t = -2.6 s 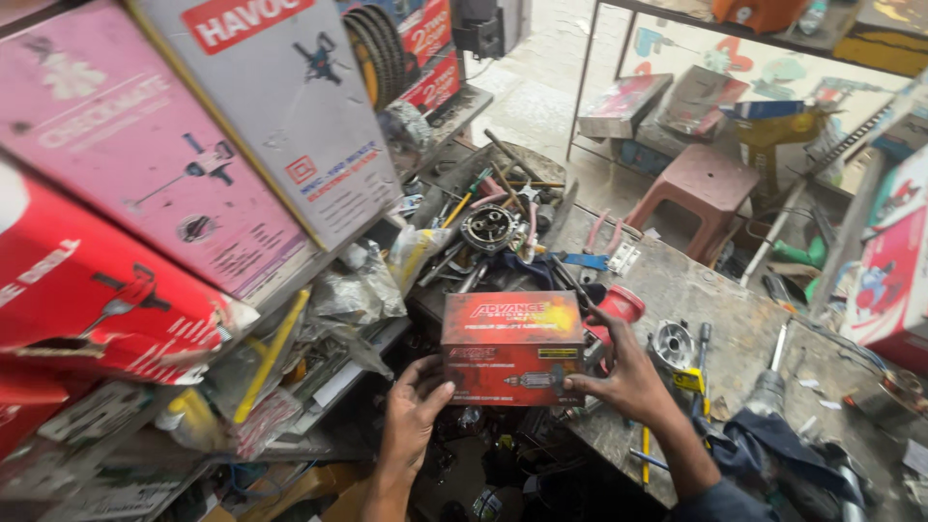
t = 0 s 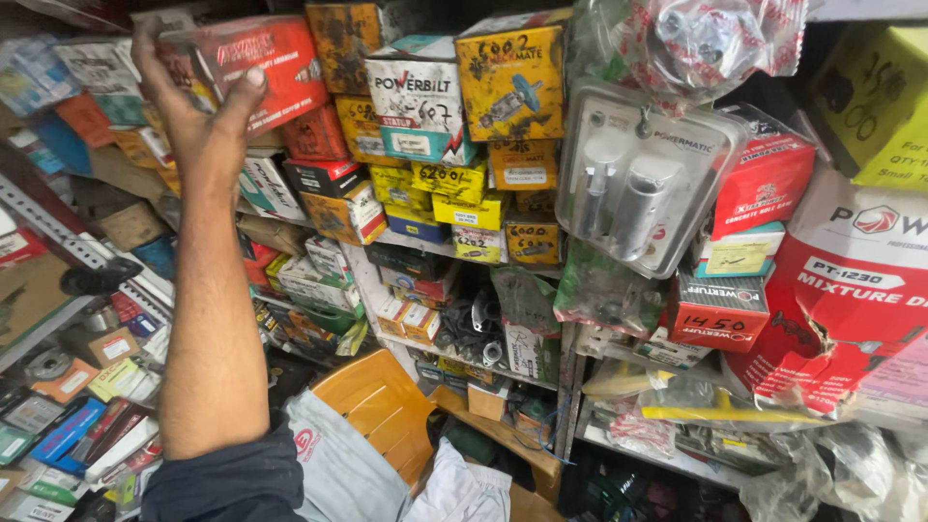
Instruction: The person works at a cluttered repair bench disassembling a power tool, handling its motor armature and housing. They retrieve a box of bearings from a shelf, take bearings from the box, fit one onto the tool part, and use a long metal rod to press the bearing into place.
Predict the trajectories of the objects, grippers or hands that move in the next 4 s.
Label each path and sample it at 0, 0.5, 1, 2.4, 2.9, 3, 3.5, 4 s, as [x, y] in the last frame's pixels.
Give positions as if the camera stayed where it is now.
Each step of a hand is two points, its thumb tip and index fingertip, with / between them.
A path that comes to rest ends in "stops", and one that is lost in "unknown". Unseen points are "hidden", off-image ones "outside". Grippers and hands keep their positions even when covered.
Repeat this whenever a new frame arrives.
right hand: [760, 498]/[761, 469] outside outside outside outside outside outside outside

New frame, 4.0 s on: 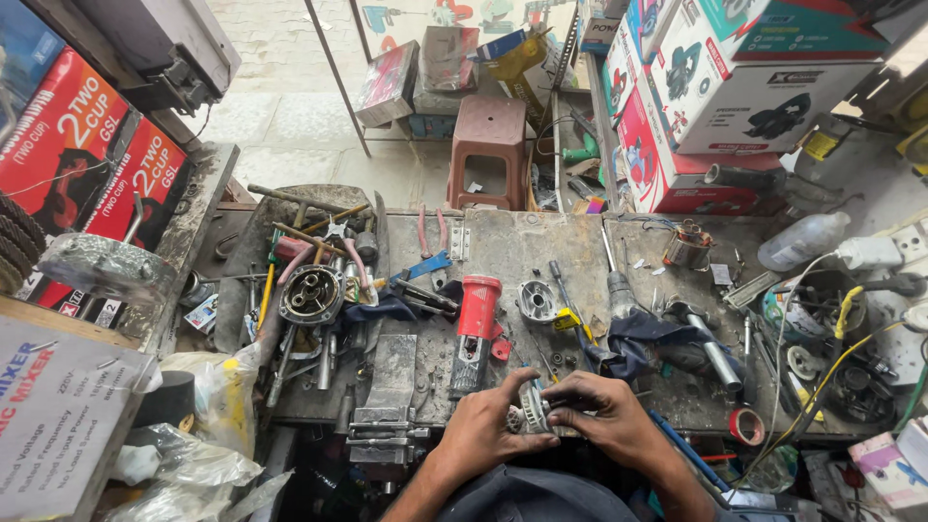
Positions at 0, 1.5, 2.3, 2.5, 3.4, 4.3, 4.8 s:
motor armature with fan and metal plate: [528, 409] [516, 407] [498, 411] [506, 414] [549, 428] [561, 451] [538, 423]
small dark pinion gear: hidden hidden hidden [564, 361] [570, 428] hidden hidden
left hand: [554, 444]/[532, 372] [538, 444]/[515, 373] [526, 440]/[502, 381] [530, 442]/[507, 382] [563, 467]/[552, 390] [569, 490]/[552, 418] [562, 452]/[540, 386]
right hand: [555, 418]/[546, 394] [517, 449]/[527, 379] [562, 358]/[564, 342] [560, 363]/[563, 348] [578, 436]/[573, 413] [604, 466]/[596, 438] [607, 409]/[602, 380]

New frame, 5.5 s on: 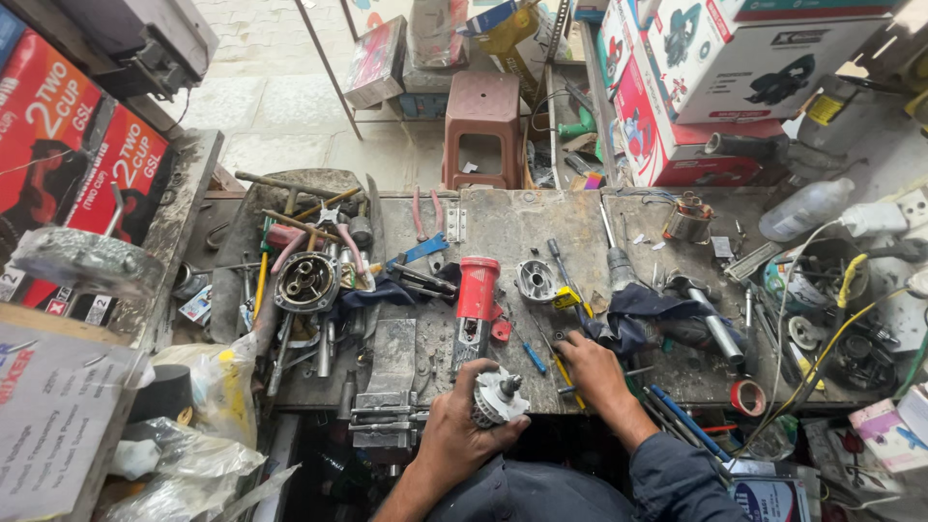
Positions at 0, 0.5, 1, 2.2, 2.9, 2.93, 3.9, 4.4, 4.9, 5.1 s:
motor armature with fan and metal plate: [496, 399] [516, 408] [528, 414] [523, 412] [526, 408] [526, 407] [522, 411] [526, 414] [521, 413] [510, 398]
short blue T-handle wrench: [571, 389] hidden hidden hidden hidden hidden [624, 377] [624, 378] [628, 376] [586, 386]
small dark pinion gear: [510, 384] [535, 398] [551, 406] [547, 407] [546, 401] [546, 401] [541, 404] [544, 409] [543, 406] [528, 392]
left hand: [527, 421]/[495, 367] [543, 439]/[516, 375] [552, 449]/[529, 379] [547, 450]/[521, 383] [549, 444]/[521, 376] [549, 443]/[521, 375] [543, 442]/[520, 379] [546, 447]/[522, 383] [542, 444]/[519, 377] [533, 430]/[510, 369]
right hand: [555, 349]/[547, 337] [562, 397]/[559, 383] [567, 410]/[564, 393] [566, 406]/[563, 390] [555, 390]/[570, 390] [558, 391]/[569, 389] [548, 395]/[561, 397] [552, 396]/[563, 404] [569, 383]/[573, 383] [597, 384]/[588, 360]

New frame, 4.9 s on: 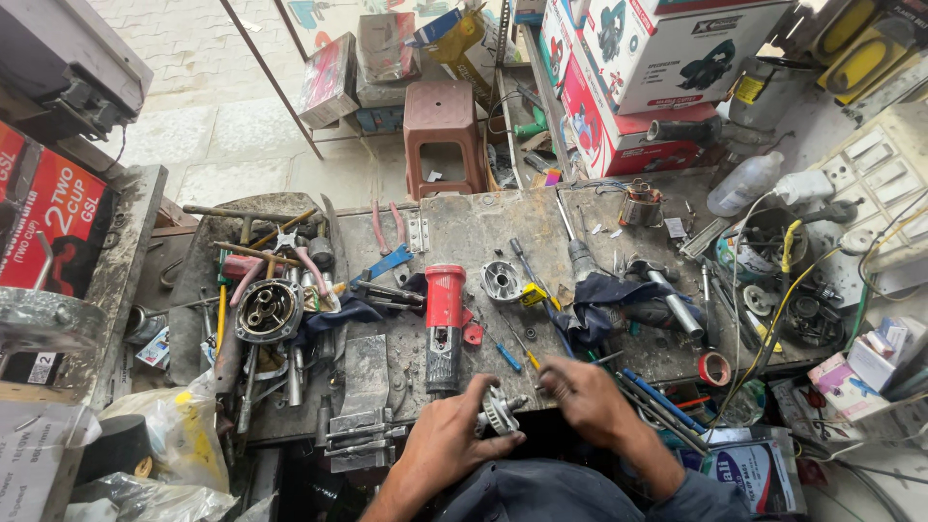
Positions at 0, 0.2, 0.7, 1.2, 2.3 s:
motor armature with fan and metal plate: [497, 413] [484, 400] [480, 401] [481, 418] [505, 431]
short blue T-handle wrench: [597, 362] [561, 377] hidden hidden hidden
long blue T-handle socket wrench: [548, 302] [548, 302] [569, 298] [682, 315] [699, 386]
small dark pinion gear: [518, 403] [502, 391] [496, 387] [495, 408] [526, 428]
dark blue rag: [609, 299] [609, 299] [608, 297] [574, 324] [574, 324]
left hand: [521, 441]/[492, 378] [510, 428]/[482, 371] [501, 423]/[483, 378] [511, 447]/[491, 405] [526, 471]/[514, 429]
right hand: [543, 377]/[546, 377] [571, 374]/[560, 352] [588, 332]/[602, 334] [783, 360]/[789, 360] [862, 356]/[837, 352]

